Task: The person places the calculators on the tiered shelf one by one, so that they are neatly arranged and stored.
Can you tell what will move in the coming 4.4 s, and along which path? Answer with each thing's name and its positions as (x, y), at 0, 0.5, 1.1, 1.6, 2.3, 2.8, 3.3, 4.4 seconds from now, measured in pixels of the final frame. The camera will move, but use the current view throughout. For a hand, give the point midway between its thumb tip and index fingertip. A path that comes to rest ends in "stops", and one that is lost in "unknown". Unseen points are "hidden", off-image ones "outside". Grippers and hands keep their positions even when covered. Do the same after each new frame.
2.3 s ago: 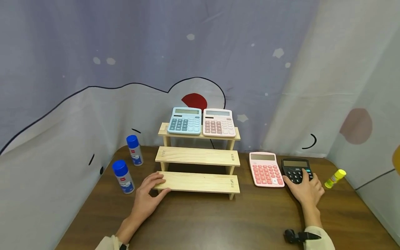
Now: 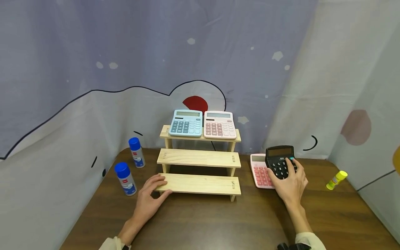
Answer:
black calculator: (282, 162) (268, 158) (241, 163) (211, 165) (193, 160) (191, 162) (191, 162) (185, 160)
right hand: (273, 163) (260, 160) (233, 167) (205, 169) (188, 163) (188, 170) (185, 171) (182, 172)

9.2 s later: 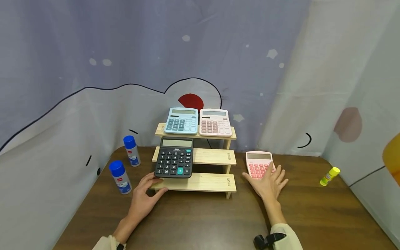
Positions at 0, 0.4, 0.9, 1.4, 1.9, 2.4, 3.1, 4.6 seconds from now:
pink calculator with bright pink keys: (261, 168) (261, 168) (262, 169) (260, 168) (260, 163) (254, 164) (251, 169) (219, 194)
right hand: (255, 167) (256, 167) (255, 168) (254, 168) (253, 165) (248, 167) (245, 171) (215, 200)

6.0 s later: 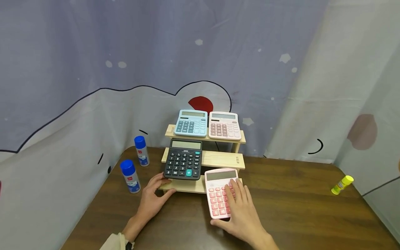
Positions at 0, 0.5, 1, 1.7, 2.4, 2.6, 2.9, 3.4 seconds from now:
right hand: (216, 202) (207, 200) unknown

